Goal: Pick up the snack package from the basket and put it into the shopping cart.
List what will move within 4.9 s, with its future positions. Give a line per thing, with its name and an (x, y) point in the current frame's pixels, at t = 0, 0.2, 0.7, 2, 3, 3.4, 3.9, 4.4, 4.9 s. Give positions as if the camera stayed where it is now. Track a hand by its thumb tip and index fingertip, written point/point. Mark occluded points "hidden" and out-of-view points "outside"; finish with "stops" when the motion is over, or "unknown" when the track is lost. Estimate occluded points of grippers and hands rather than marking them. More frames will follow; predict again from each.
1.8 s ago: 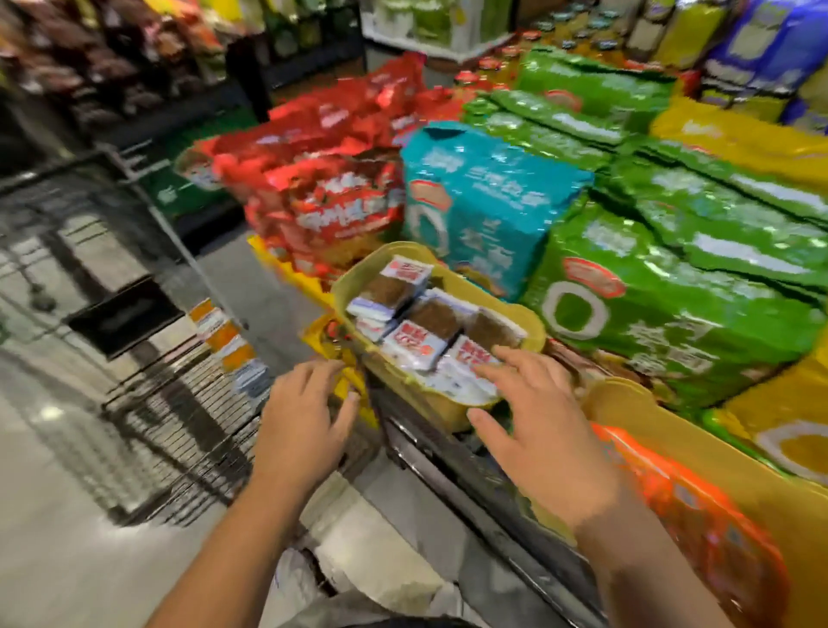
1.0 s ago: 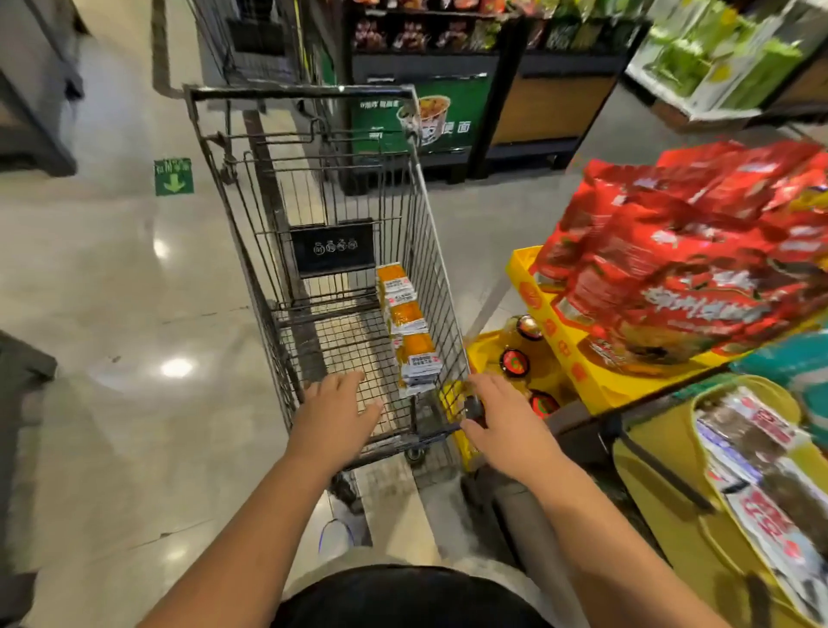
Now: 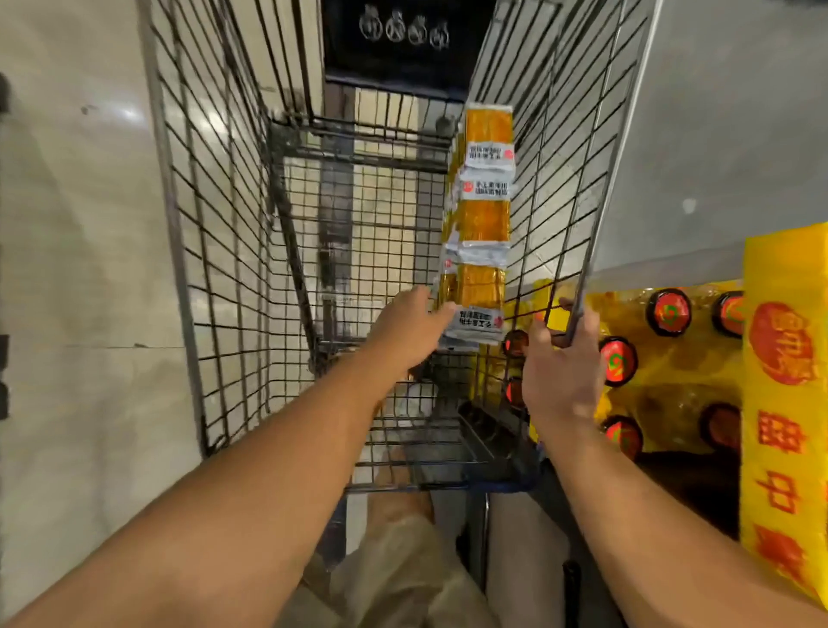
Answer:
bunch of orange-and-white snack packets: (479, 295) (479, 295) (481, 289) (313, 334) (316, 355) (304, 403) hidden hidden hidden
bunch of orange-and-white snack packets: hidden hidden hidden (458, 311) (459, 302) (455, 358) hidden hidden hidden
left hand: (449, 303)/(439, 309) (474, 295)/(460, 305) (511, 285)/(461, 295) (337, 335)/(320, 317) (337, 358)/(322, 333) (342, 427)/(335, 366) unknown
right hand: (543, 322)/(555, 312) (542, 319)/(562, 306) (541, 325)/(555, 315) (462, 303)/(445, 326) (457, 296)/(454, 305) (468, 359)/(458, 358) unknown

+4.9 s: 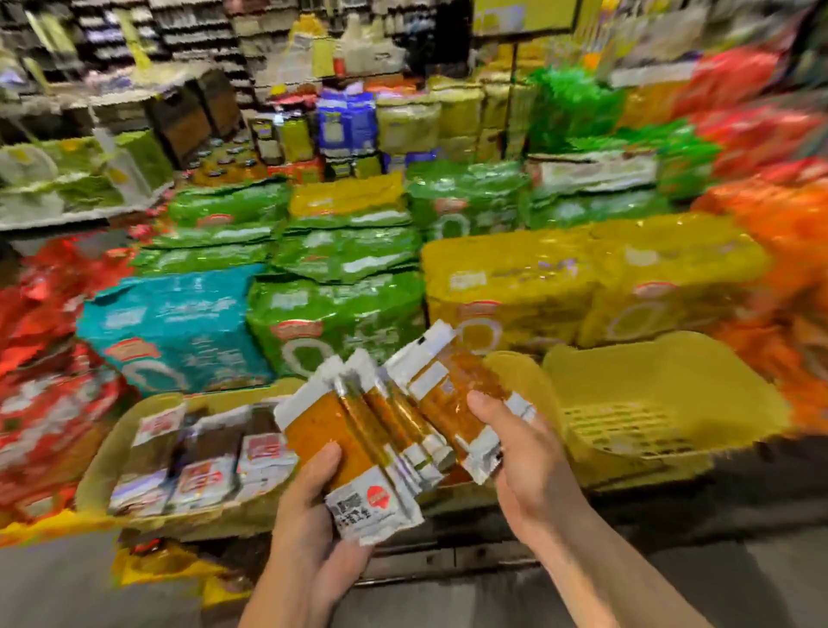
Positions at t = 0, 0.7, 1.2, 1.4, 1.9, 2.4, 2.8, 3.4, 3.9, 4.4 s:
bunch of orange-and-white snack packets: (347, 447) (470, 365) (484, 350) (527, 353) (567, 360) (558, 358) (547, 357) (551, 351) (561, 356) (630, 366)
bunch of orange-and-white snack packets: (453, 395) (558, 376) (569, 368) (606, 372) (670, 375) (600, 434) (613, 433) (639, 431) (631, 435) (692, 404)
left hand: (351, 513)/(384, 427) (484, 382)/(503, 358) (500, 371)/(515, 352) (561, 371)/(552, 355) (613, 363)/(570, 354) (603, 366)/(559, 350) (579, 358)/(547, 345) (577, 362)/(564, 345) (597, 365)/(577, 352) (613, 335)/(630, 348)
right hand: (465, 399)/(456, 379) (564, 407)/(557, 377) (586, 387)/(572, 373) (601, 375)/(582, 361) (668, 377)/(643, 372) (598, 419)/(592, 413) (599, 420)/(607, 411) (646, 405)/(667, 415) (659, 431)/(649, 428) (639, 349)/(625, 342)

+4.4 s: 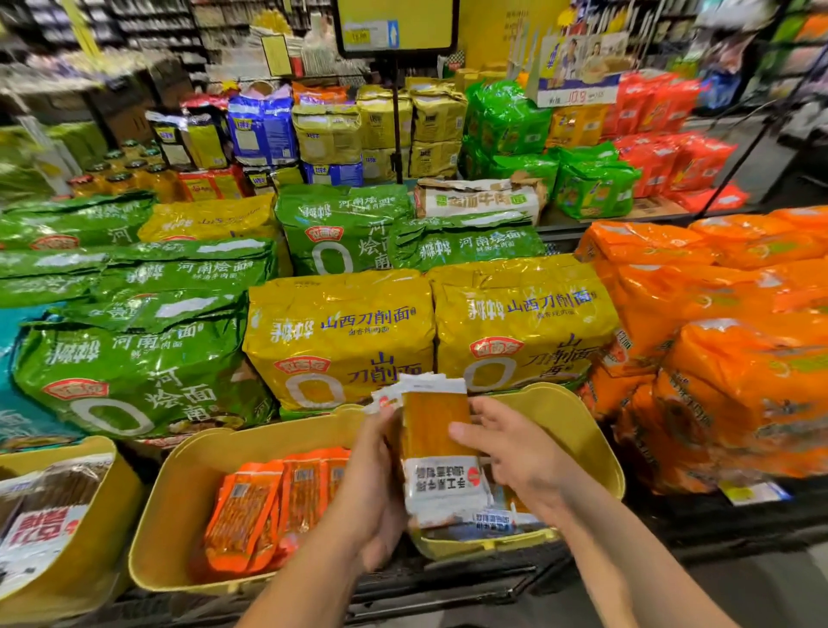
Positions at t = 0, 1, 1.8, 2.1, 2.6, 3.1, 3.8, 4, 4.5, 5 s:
bunch of orange-and-white snack packets: (436, 443) (350, 442) (356, 428) (384, 433) (432, 439) (409, 437) (329, 424) (335, 424) (408, 423) (443, 438)
left hand: (409, 411)/(446, 418) (386, 447)/(340, 421) (386, 442)/(355, 411) (412, 450)/(380, 412) (409, 433)/(425, 418) (415, 439)/(406, 412) (353, 425)/(334, 394) (360, 427)/(339, 397) (376, 410)/(404, 391) (452, 454)/(422, 404)
right hand: (448, 423)/(442, 410) (497, 444)/(496, 422) (492, 476)/(512, 463) (509, 472)/(498, 447) (450, 416)/(448, 414) (443, 437)/(445, 408) (435, 483)/(457, 469) (481, 463)/(511, 450) (495, 383)/(478, 419) (500, 423)/(493, 418)

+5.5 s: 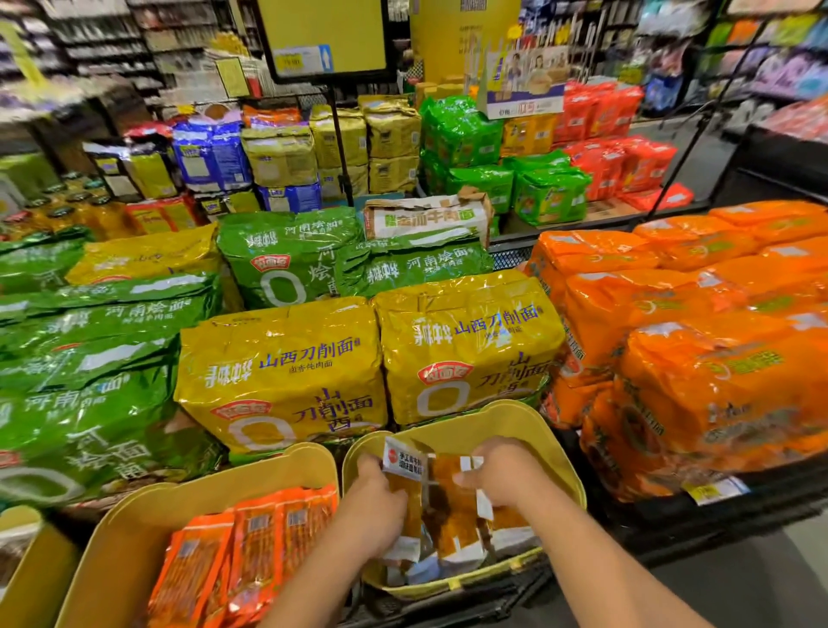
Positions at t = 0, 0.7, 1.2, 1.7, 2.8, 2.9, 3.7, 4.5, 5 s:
bunch of orange-and-white snack packets: (408, 502) (413, 522) (420, 518) (419, 523) hidden hidden hidden hidden hidden
left hand: (398, 487)/(385, 466) (405, 506)/(377, 476) (450, 535)/(438, 512) (411, 490)/(405, 475) outside outside outside outside outside
right hand: (452, 476)/(476, 453) (491, 476)/(496, 460) (489, 497)/(484, 492) (452, 459)/(442, 439) outside outside outside outside outside

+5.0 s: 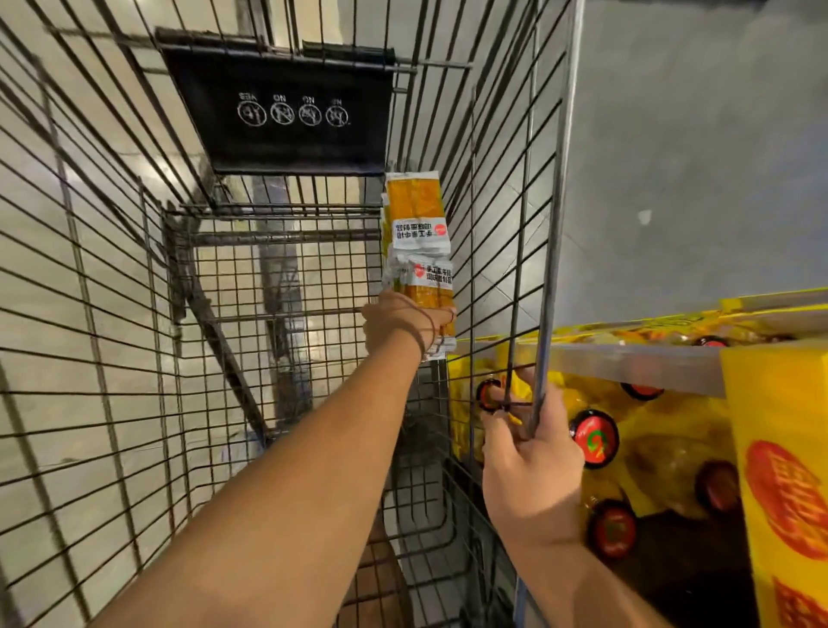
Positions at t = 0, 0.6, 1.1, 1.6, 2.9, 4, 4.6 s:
bunch of orange-and-white snack packets: (422, 302) (274, 381) (240, 414) (245, 427) hidden hidden hidden
left hand: (458, 306)/(399, 303) (320, 387)/(294, 360) (279, 424)/(247, 391) (279, 440)/(247, 404) unknown
right hand: (495, 413)/(507, 380) (504, 420)/(557, 380) (401, 331)/(390, 338) (395, 305)/(396, 314) unknown

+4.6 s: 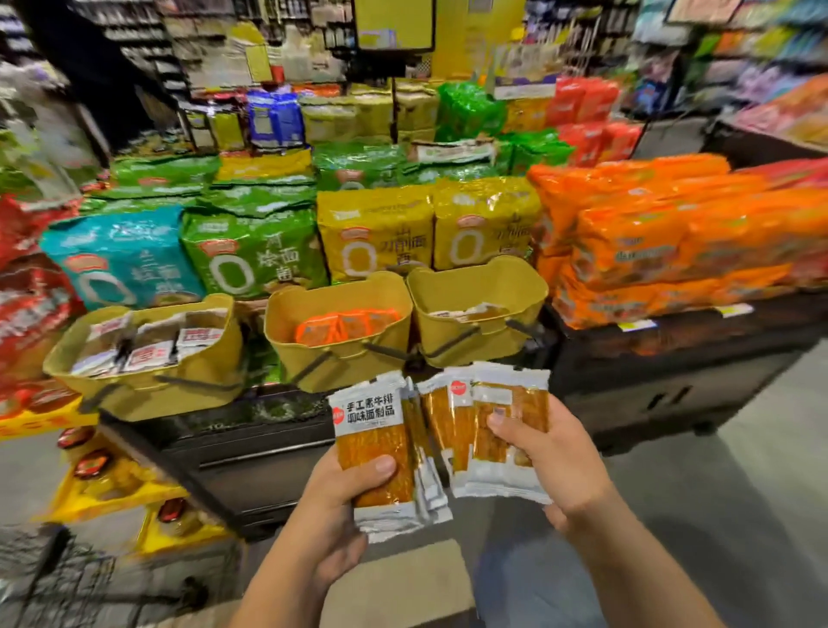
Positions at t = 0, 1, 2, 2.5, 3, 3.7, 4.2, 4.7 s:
bunch of orange-and-white snack packets: (379, 453) (352, 265) (435, 264) (465, 272) (452, 272) (413, 260) (426, 273) (457, 270)
bunch of orange-and-white snack packets: (494, 430) (452, 261) (482, 268) hidden hidden (470, 183) (470, 183) hidden
left hand: (415, 489)/(410, 434) (372, 265)/(365, 257) (450, 259)/(440, 260) (459, 261)/(466, 270) (458, 274)/(452, 265) (430, 251)/(403, 243) (433, 267)/(424, 259) (459, 271)/(450, 260)
right hand: (488, 419)/(492, 391) (468, 282)/(487, 287) (483, 303)/(487, 306) (472, 262)/(472, 265) (480, 266)/(478, 266) (442, 309)/(446, 299) (493, 301)/(483, 281) (463, 264)/(456, 269)

